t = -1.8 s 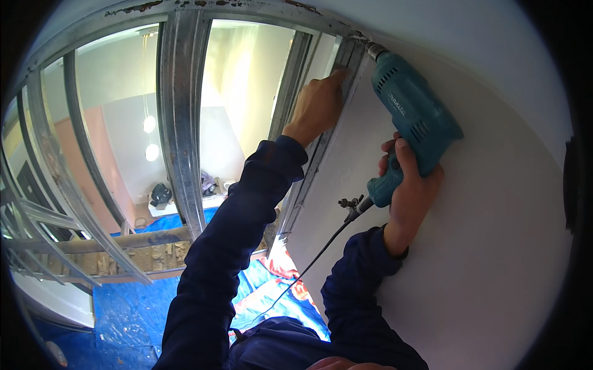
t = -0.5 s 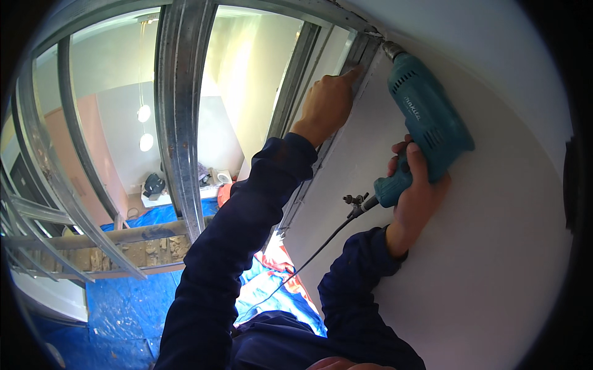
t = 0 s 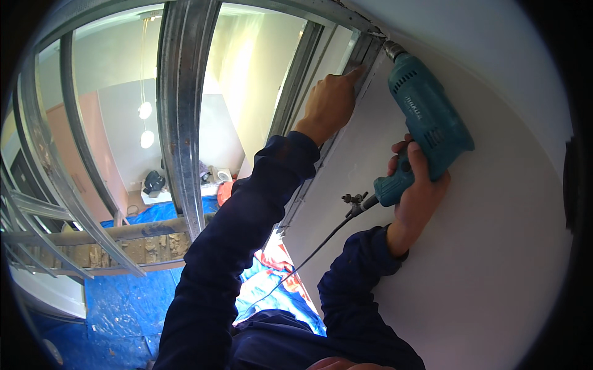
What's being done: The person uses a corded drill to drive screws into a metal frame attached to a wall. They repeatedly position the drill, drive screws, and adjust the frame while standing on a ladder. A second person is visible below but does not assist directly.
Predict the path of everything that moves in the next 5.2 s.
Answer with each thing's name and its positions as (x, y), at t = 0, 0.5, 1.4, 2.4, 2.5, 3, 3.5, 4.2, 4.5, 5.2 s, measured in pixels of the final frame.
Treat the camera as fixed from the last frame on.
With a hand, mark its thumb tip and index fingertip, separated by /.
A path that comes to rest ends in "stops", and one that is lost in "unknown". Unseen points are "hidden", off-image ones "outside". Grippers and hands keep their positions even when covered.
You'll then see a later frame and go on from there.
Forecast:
teal corded Makita drill: (427, 115) (435, 113) (432, 119) (423, 124) (422, 125) (408, 156) (397, 185) (386, 212) (389, 207) (414, 121)
thin white strip: hidden hidden (319, 67) (352, 34) (351, 33) (296, 87) hidden hidden hidden hidden
left hand: (347, 85)/(360, 68) (347, 85)/(361, 66) (347, 72)/(351, 60) (366, 46)/(370, 36) (367, 44)/(371, 35) (358, 40)/(362, 35) (283, 105)/(288, 110) (225, 296)/(228, 304) (224, 287)/(226, 297) (336, 82)/(351, 109)
right hand: (415, 140)/(409, 139) (425, 132)/(416, 135) (419, 136)/(411, 137) (407, 146)/(396, 140) (404, 146)/(395, 140) (385, 182)/(389, 169) (370, 222)/(390, 200) (345, 237)/(356, 214) (351, 224)/(364, 201) (396, 148)/(390, 142)

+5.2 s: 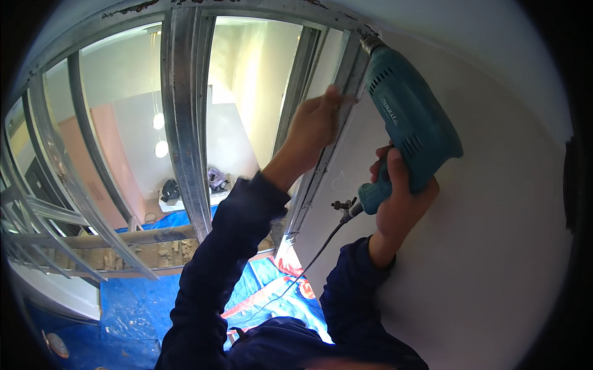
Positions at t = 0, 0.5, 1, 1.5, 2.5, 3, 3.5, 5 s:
teal corded Makita drill: (413, 120) (418, 116) (419, 118) (417, 119) (432, 108) (433, 108) (428, 116) (236, 297)
left hand: (332, 85)/(350, 112) (368, 52)/(374, 87) (374, 56)/(378, 88) (375, 57)/(378, 88) (381, 52)/(378, 89) (382, 53)/(394, 93) (380, 59)/(386, 99) (194, 318)/(206, 304)
right hand: (395, 150)/(390, 145) (402, 146)/(394, 147) (403, 146)/(399, 142) (402, 148)/(399, 141) (430, 128)/(418, 139) (430, 128)/(419, 139) (419, 139)/(411, 141) (271, 304)/(255, 293)

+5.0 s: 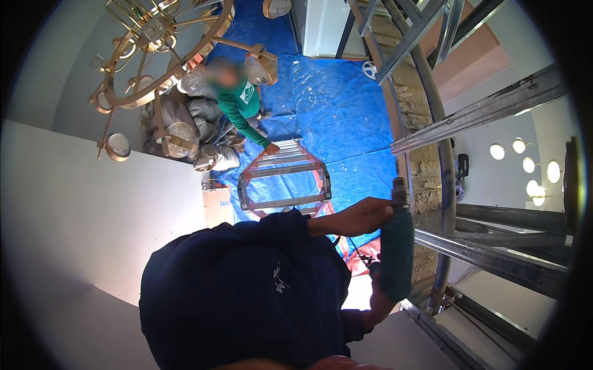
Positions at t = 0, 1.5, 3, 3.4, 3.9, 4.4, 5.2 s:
teal corded Makita drill: (397, 248) (358, 207) (368, 310) (379, 308) (377, 306) (389, 339) (398, 329)
left hand: (392, 210)/(397, 220) (333, 162)/(331, 161) unknown
right hand: (374, 271)/(389, 259) (342, 242)/(349, 232) (339, 317)/(342, 317) (349, 317)/(355, 316) (351, 315)/(354, 314) (365, 342)/(376, 336) (371, 339)/(383, 324)

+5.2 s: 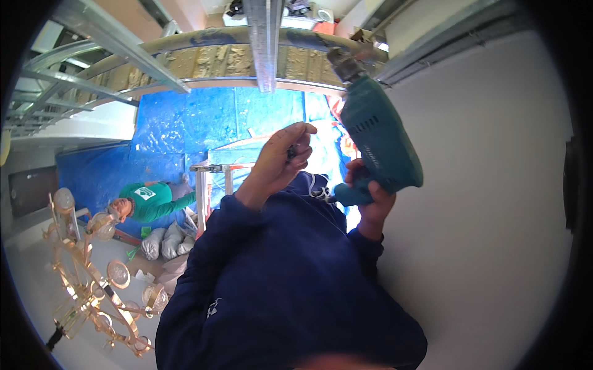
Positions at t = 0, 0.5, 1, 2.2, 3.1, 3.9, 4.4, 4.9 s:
teal corded Makita drill: (378, 137) (381, 138) (372, 142) (376, 139) (436, 153) hidden hidden hidden
left hand: (299, 124)/(316, 135) (342, 165)/(347, 156) (317, 98)/(321, 93) (362, 94)/(362, 89) (442, 70)/(443, 61) unknown
right hand: (372, 183)/(363, 153) (376, 180)/(363, 153) (365, 184)/(362, 151) (368, 171)/(362, 150) (398, 203)/(403, 154) unknown

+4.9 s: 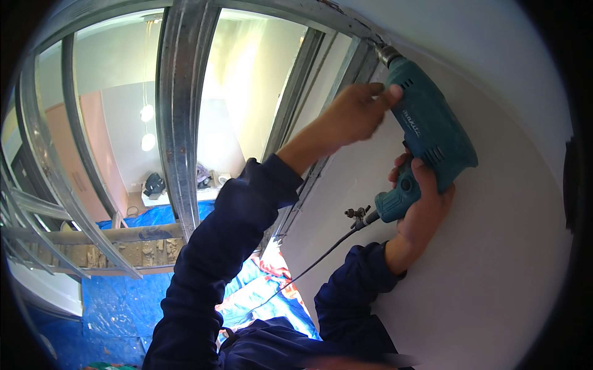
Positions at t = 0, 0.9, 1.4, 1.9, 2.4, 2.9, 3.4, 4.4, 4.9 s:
teal corded Makita drill: (430, 127) (428, 127) (435, 108) (433, 107) (430, 106) (433, 110) (432, 111) (433, 136) (373, 231)
left hand: (394, 87)/(385, 102) (350, 89)/(334, 82) (346, 89)/(324, 78) (347, 89)/(324, 79) (348, 89)/(323, 78) (350, 90)/(326, 78) (349, 90)/(324, 78) (347, 91)/(339, 81) (234, 169)/(246, 174)
right hand: (418, 159)/(411, 152) (420, 157)/(411, 157) (440, 128)/(426, 136) (438, 128)/(426, 134) (437, 128)/(424, 134) (436, 133)/(426, 137) (432, 136)/(424, 139) (429, 160)/(418, 154) (368, 273)/(370, 243)

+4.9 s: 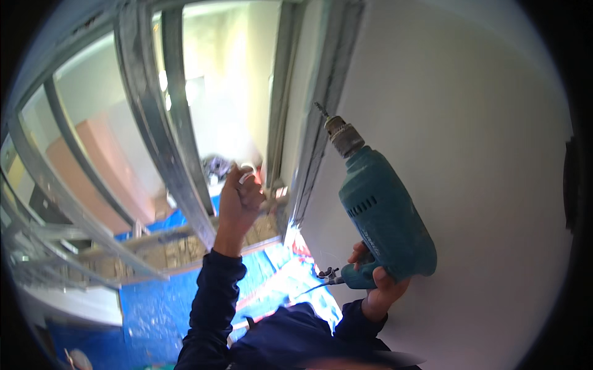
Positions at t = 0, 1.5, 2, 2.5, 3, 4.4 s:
teal corded Makita drill: (386, 217) (285, 288) (263, 290) (251, 292) (250, 296) (274, 305)
handful of small screws: hidden (198, 291) (193, 310) (202, 339) (184, 353) hidden
left hand: (234, 162)/(247, 166) (190, 286)/(194, 287) (187, 310)/(186, 290) (195, 339)/(190, 327) (179, 352)/(177, 348) (188, 339)/(183, 338)
right hand: (380, 270)/(386, 230) (297, 297)/(301, 289) (278, 293)/(280, 287) (266, 291)/(266, 286) (264, 294)/(265, 288) (281, 305)/(284, 299)

